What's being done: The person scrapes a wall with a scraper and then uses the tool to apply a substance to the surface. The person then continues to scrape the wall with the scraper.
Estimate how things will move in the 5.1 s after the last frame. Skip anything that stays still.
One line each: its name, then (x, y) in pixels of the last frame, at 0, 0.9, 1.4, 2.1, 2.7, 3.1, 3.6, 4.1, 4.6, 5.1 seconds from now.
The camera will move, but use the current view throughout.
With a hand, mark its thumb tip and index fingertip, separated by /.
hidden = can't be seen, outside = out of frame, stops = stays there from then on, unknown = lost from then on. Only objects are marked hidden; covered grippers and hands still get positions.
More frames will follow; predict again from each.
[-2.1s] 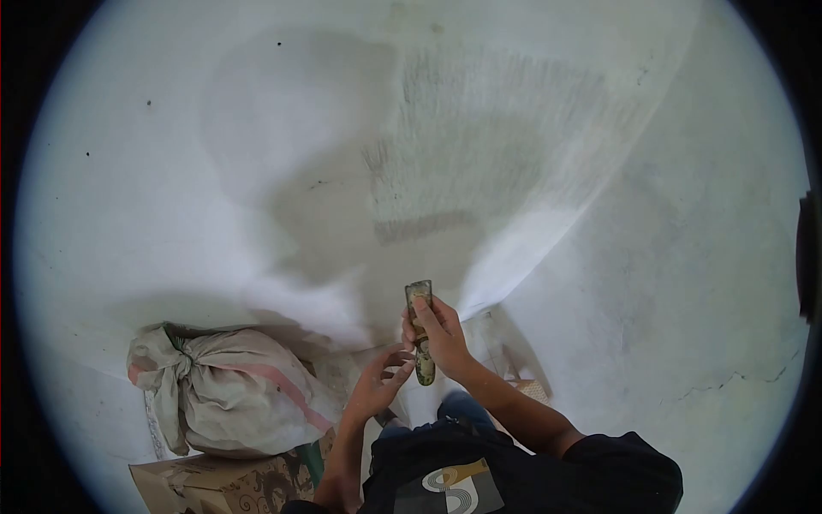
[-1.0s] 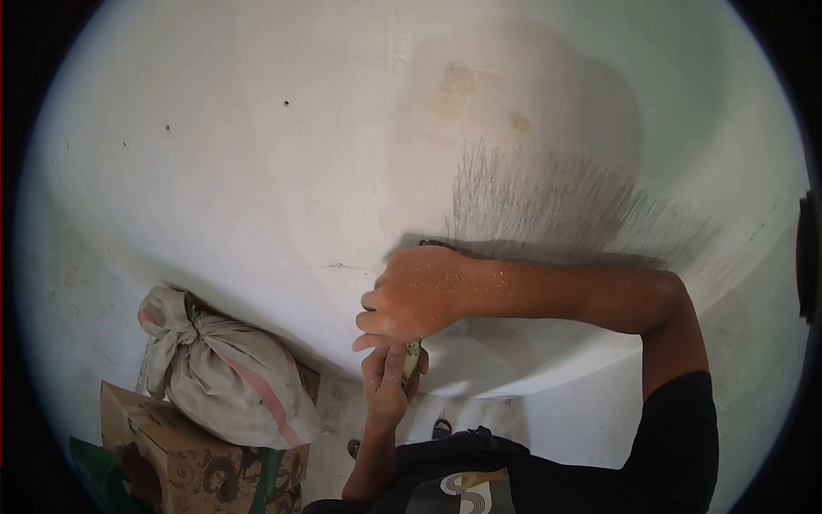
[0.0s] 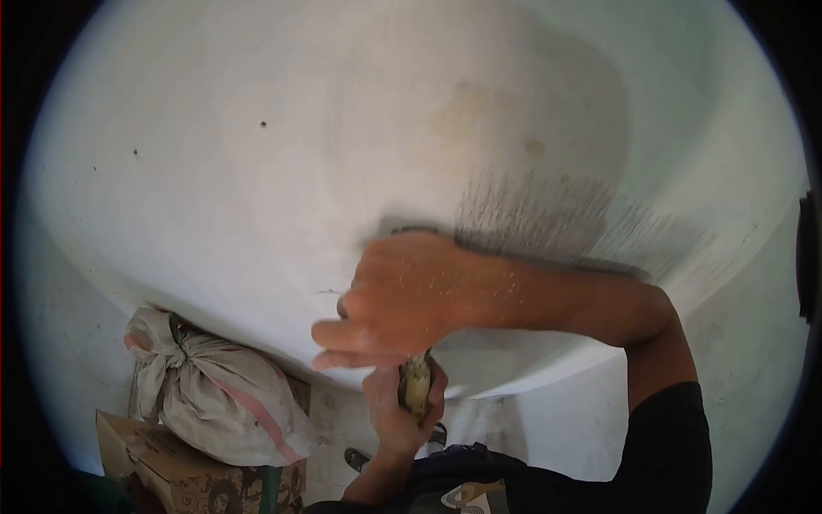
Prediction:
worn yellow and black scraper: (415, 362) (418, 361) (422, 354) (425, 360) (439, 346) (429, 357) (430, 363) (427, 341) (445, 337) (451, 330)
left hand: (411, 365)/(418, 357) (366, 354)/(423, 346) (364, 342)/(430, 333) (370, 344)/(433, 350) (366, 346)/(448, 328) (367, 357)/(446, 343) (375, 357)/(455, 350) (349, 333)/(444, 326) (388, 337)/(477, 327) (382, 323)/(483, 325)
right hand: (338, 358)/(380, 319) (337, 371)/(355, 330) (364, 334)/(343, 322) (360, 343)/(346, 329) (341, 350)/(350, 309) (333, 353)/(342, 321) (338, 350)/(360, 321) (319, 326)/(341, 284) (328, 334)/(363, 291) (321, 309)/(366, 271)

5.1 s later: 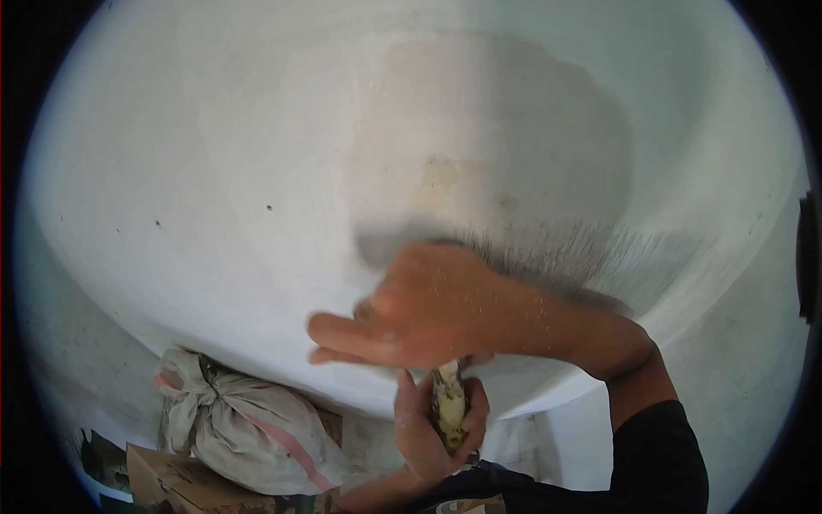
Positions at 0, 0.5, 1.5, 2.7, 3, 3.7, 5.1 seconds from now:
worn yellow and black scraper: (447, 370) (445, 370) (446, 368) (416, 442) (381, 444) (483, 356) (382, 291)
left hand: (388, 367)/(483, 361) (386, 374)/(479, 358) (384, 365)/(476, 354) (416, 462)/(422, 473) (368, 465)/(377, 449) (383, 426)/(388, 414) (353, 396)/(366, 397)
right hand: (334, 361)/(368, 328) (329, 379)/(360, 332) (329, 371)/(361, 326) (413, 444)/(400, 447) (376, 432)/(363, 436) (500, 314)/(475, 315) (402, 251)/(384, 273)

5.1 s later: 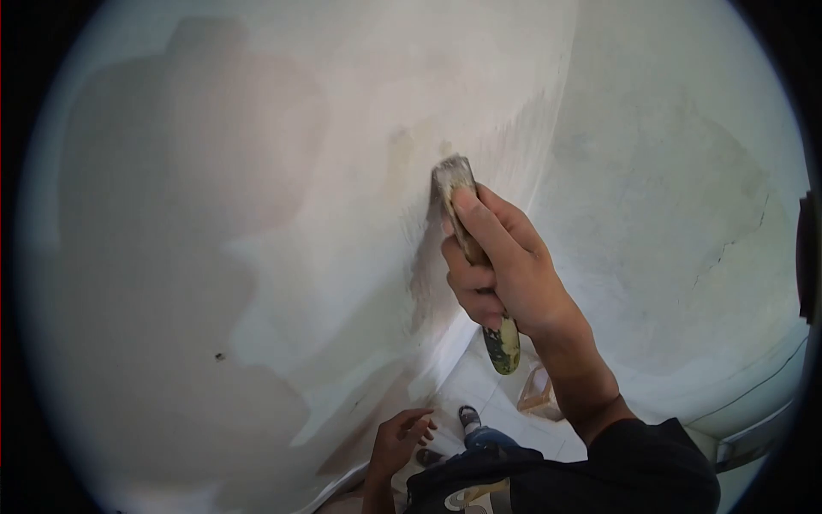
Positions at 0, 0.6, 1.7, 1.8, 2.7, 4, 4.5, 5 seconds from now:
worn yellow and black scraper: (479, 261) (443, 330) (465, 342) (451, 348) (464, 368) (501, 360) (506, 338) (514, 329)
left hand: (428, 424)/(433, 413) (401, 432)/(406, 422) (423, 426)/(430, 415) (421, 429)/(426, 419) (451, 337)/(466, 338) (544, 309)/(498, 323) (546, 288)/(502, 301) (560, 262)/(511, 284)
right hand: (469, 208)/(457, 247) (414, 274)/(414, 315) (447, 304)/(447, 335) (437, 313)/(437, 341) (505, 390)/(480, 357) (500, 340)/(485, 384) (506, 313)/(489, 358) (514, 301)/(495, 349)

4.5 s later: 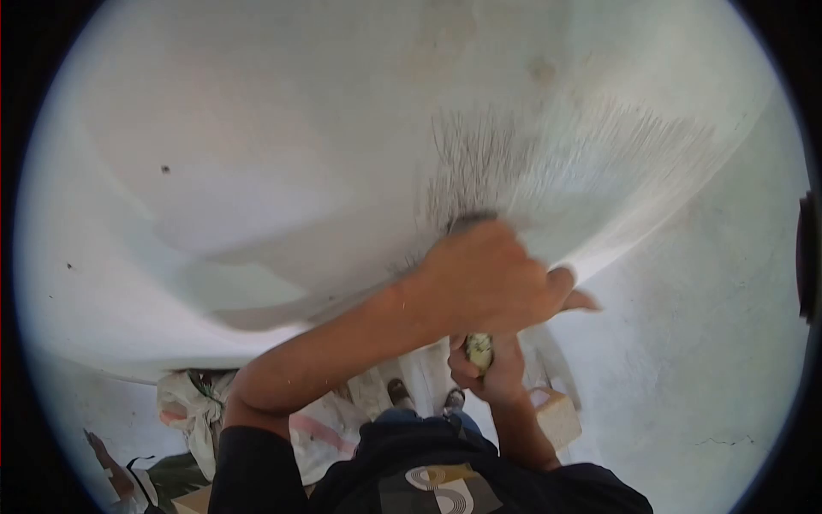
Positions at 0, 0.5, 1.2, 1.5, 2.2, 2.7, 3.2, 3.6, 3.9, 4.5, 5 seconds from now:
worn yellow and black scraper: (479, 337) (490, 334) (440, 346) (424, 343) (421, 351) (419, 358) (422, 388) (448, 395) (445, 406) (427, 422) (423, 407)
left hand: (556, 321)/(500, 298) (586, 307)/(517, 287) (505, 318)/(451, 311) (506, 309)/(446, 304) (496, 317)/(439, 312) (507, 319)/(445, 316) (506, 363)/(446, 359) (538, 377)/(476, 370) (545, 383)/(476, 376) (521, 402)/(459, 400) (511, 386)/(448, 381)
right hand: (502, 314)/(455, 343) (516, 309)/(466, 340) (454, 336)/(425, 359) (448, 324)/(419, 347) (440, 342)/(412, 362) (436, 337)/(409, 357) (446, 374)/(411, 390) (462, 376)/(429, 391) (463, 385)/(427, 398) (451, 405)/(414, 420) (440, 392)/(410, 402)

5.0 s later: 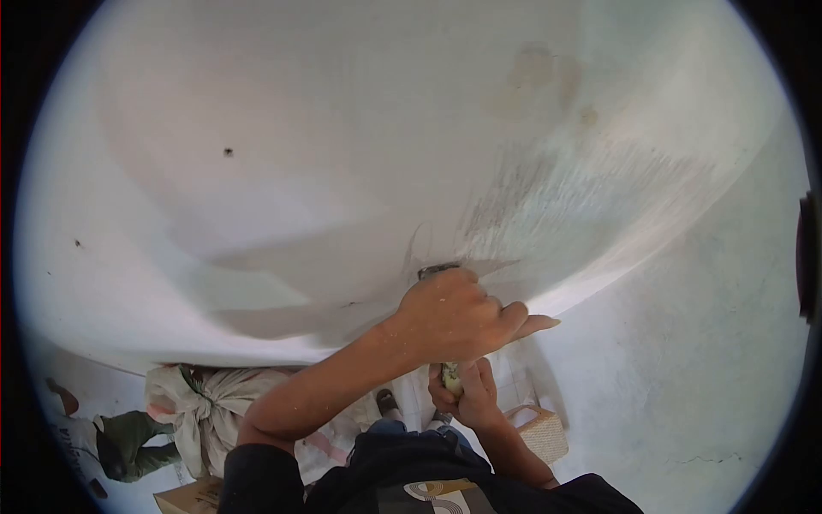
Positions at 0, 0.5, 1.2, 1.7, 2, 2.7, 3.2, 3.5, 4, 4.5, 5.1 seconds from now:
worn yellow and black scraper: (451, 365) (491, 325) (458, 286) (445, 293) (445, 286) (433, 322) (441, 282) (442, 285) (453, 272) (455, 264) (441, 266)
left hand: (539, 331)/(480, 328) (579, 282)/(540, 274) (521, 229)/(496, 231) (516, 236)/(470, 241) (513, 229)/(470, 236) (505, 276)/(452, 285) (530, 221)/(467, 231) (533, 224)/(468, 231) (544, 217)/(475, 230) (552, 189)/(469, 204) (530, 188)/(461, 208)
right hand: (466, 351)/(431, 370) (517, 318)/(466, 340) (470, 276)/(435, 306) (460, 284)/(432, 315) (460, 273)/(427, 307) (452, 311)/(420, 341) (465, 269)/(424, 309) (468, 273)/(427, 308) (478, 262)/(435, 302) (485, 257)/(439, 295) (463, 255)/(426, 296)

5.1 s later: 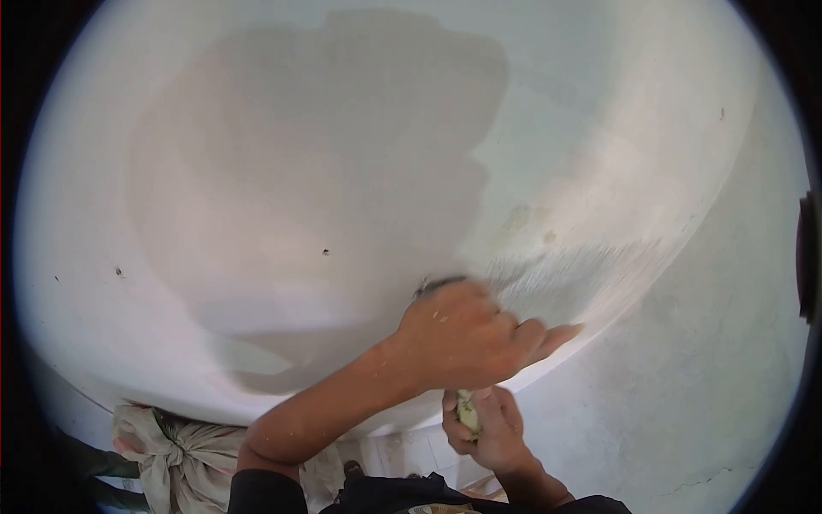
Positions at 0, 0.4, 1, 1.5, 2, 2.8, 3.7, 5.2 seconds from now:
worn yellow and black scraper: (464, 392) (486, 388) (480, 381) (504, 390) (520, 382) (529, 367) (493, 391) (460, 395)
left hand: (541, 331)/(490, 353) (564, 335)/(511, 348) (568, 327)/(512, 336) (590, 332)/(538, 349) (587, 322)/(546, 340) (598, 316)/(553, 324) (556, 338)/(517, 360) (532, 355)/(492, 356)
right hand: (480, 382)/(443, 411) (508, 376)/(466, 403) (500, 369)/(462, 402) (525, 374)/(479, 407) (544, 369)/(499, 400) (551, 358)/(507, 391) (506, 389)/(471, 417) (472, 382)/(445, 406)

